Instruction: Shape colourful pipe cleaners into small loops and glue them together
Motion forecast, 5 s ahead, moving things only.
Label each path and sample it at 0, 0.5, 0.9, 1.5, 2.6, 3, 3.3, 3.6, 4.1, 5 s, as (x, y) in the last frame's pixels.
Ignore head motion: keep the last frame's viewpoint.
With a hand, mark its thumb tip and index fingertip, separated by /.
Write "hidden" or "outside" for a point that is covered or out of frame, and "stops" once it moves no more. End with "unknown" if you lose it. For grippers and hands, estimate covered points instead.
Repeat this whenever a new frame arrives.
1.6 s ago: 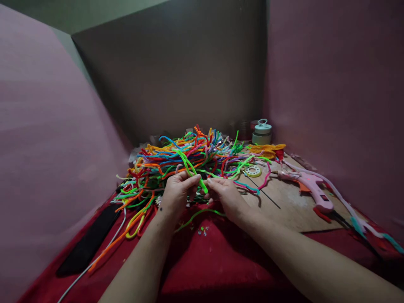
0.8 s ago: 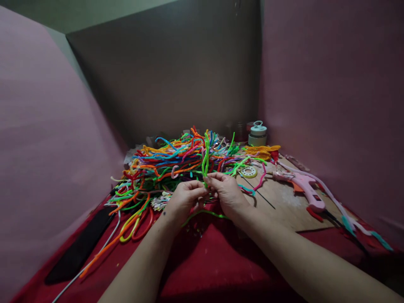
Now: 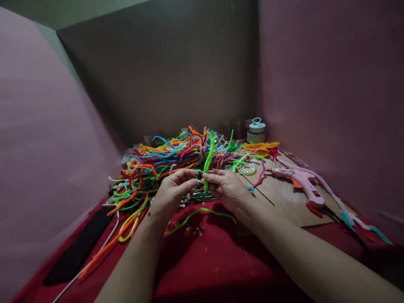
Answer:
bright green pipe cleaner: (207, 170) (199, 175) (195, 177) (193, 179) (198, 182) (187, 199) (189, 195) (193, 187) (191, 184) (202, 178)
left hand: (201, 183)/(200, 177) (198, 183)/(198, 181) (199, 186)/(205, 186) (198, 186)/(201, 183) (192, 191)/(192, 197) (190, 197)/(185, 204) (191, 189)/(187, 195) (193, 189)/(194, 180) (194, 190)/(188, 199) (196, 186)/(201, 183)
right hand: (202, 177)/(206, 176) (197, 188)/(202, 191) (199, 193)/(205, 193) (201, 192)/(206, 192) (202, 191)/(201, 195) (195, 199)/(193, 204) (195, 195)/(195, 199) (196, 190)/(198, 192) (197, 195)/(197, 202) (200, 189)/(201, 191)

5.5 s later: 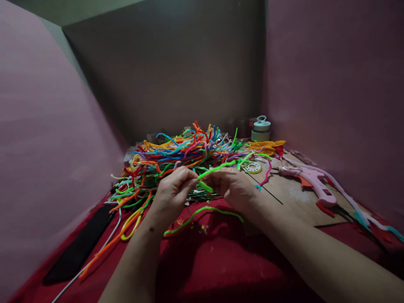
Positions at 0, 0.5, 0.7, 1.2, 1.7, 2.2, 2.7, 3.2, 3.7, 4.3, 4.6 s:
bright green pipe cleaner: (202, 178) (204, 188) (204, 190) (200, 192) (207, 193) (205, 190) stops
right hand: (209, 172)/(205, 179) (204, 189)/(210, 187) (203, 190)/(209, 188) (203, 187)/(204, 191) (201, 190)/(201, 198) (203, 194)/(207, 199) (203, 195)/(213, 201) (203, 196)/(208, 204) (202, 199)/(207, 205) (202, 196)/(204, 199) (206, 196)/(207, 199)

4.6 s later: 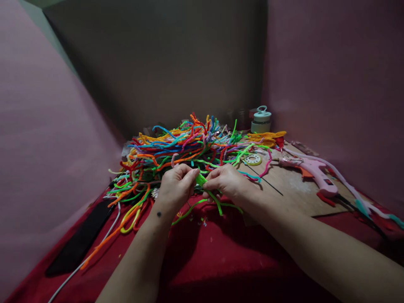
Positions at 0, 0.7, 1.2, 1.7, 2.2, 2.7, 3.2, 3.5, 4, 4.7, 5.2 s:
bright green pipe cleaner: (202, 181) (200, 179) (202, 178) (200, 179) (200, 182) (200, 179) (203, 179) (200, 176) (209, 166) (216, 167) (210, 168)
left hand: (200, 170)/(196, 181) (199, 169)/(195, 178) (199, 170)/(196, 177) (198, 171)/(197, 169) (201, 174)/(198, 179) (200, 171)/(197, 178) (199, 169)/(201, 173) (196, 167)/(198, 172) (204, 174)/(207, 167) (214, 188)/(225, 185) (206, 177)/(207, 183)
right hand: (204, 189)/(206, 191) (196, 184)/(196, 195) (200, 186)/(200, 192) (198, 187)/(197, 195) (198, 190)/(199, 197) (196, 186)/(195, 195) (196, 182)/(200, 188) (197, 182)/(199, 186) (207, 169)/(207, 170) (211, 168)/(218, 168) (207, 170)/(213, 167)

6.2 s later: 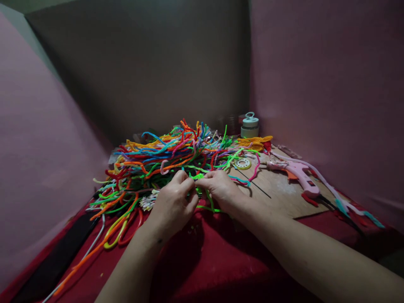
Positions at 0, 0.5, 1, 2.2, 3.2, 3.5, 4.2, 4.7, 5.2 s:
bright green pipe cleaner: (199, 178) (199, 180) (199, 177) (194, 175) (200, 173) (200, 172) (200, 174) (201, 175) (191, 168)
left hand: (194, 193)/(194, 198) (194, 193)/(194, 199) (199, 190)/(203, 189) (201, 184)/(195, 189) (199, 191)/(198, 188) (201, 185)/(200, 183) (198, 176)/(199, 184) (202, 179)/(201, 182) (188, 173)/(188, 181)
right hand: (195, 185)/(203, 187) (195, 186)/(202, 188) (192, 182)/(201, 182) (195, 183)/(199, 186) (199, 177)/(203, 180) (197, 176)/(200, 177) (198, 167)/(203, 174) (200, 167)/(205, 174) (193, 173)/(197, 179)

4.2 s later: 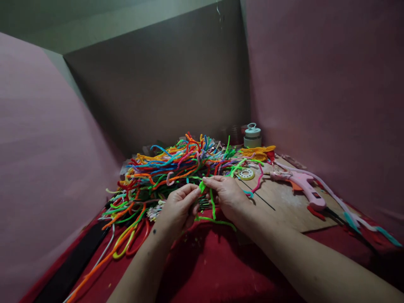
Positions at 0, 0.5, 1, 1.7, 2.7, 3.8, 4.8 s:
bright green pipe cleaner: (203, 186) (204, 187) (195, 180) (190, 180) (193, 181) (195, 180) (199, 183)
left hand: (202, 188)/(202, 195) (205, 190)/(205, 194) (192, 185)/(192, 193) (194, 189)/(191, 194) (198, 191)/(195, 199) (198, 189)/(196, 195) (197, 190)/(197, 194)
right hand: (202, 179)/(206, 186) (204, 179)/(208, 185) (197, 185)/(201, 190) (197, 184)/(199, 183) (197, 186)/(197, 185) (197, 182)/(196, 187) (196, 194)/(197, 189)

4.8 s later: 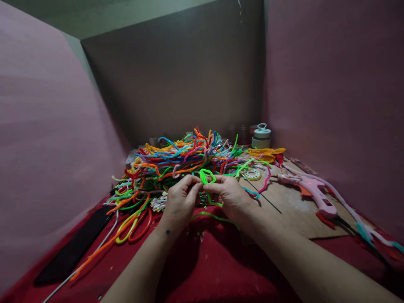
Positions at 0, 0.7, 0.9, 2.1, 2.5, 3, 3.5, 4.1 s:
bright green pipe cleaner: (206, 178) (209, 173) (210, 173) (198, 187) (200, 188) (201, 189) (201, 188) (199, 193)
left hand: (203, 184)/(203, 189) (205, 192)/(201, 198) (206, 194)/(203, 201) (200, 191)/(198, 192) (201, 193)/(199, 193) (204, 189)/(200, 191) (201, 184)/(198, 190) (201, 184)/(196, 191)
right hand: (203, 188)/(204, 183) (208, 184)/(210, 181) (207, 184)/(208, 180) (202, 193)/(203, 194) (205, 195)/(206, 194) (201, 195)/(205, 196) (202, 196)/(203, 199) (199, 199)/(201, 204)

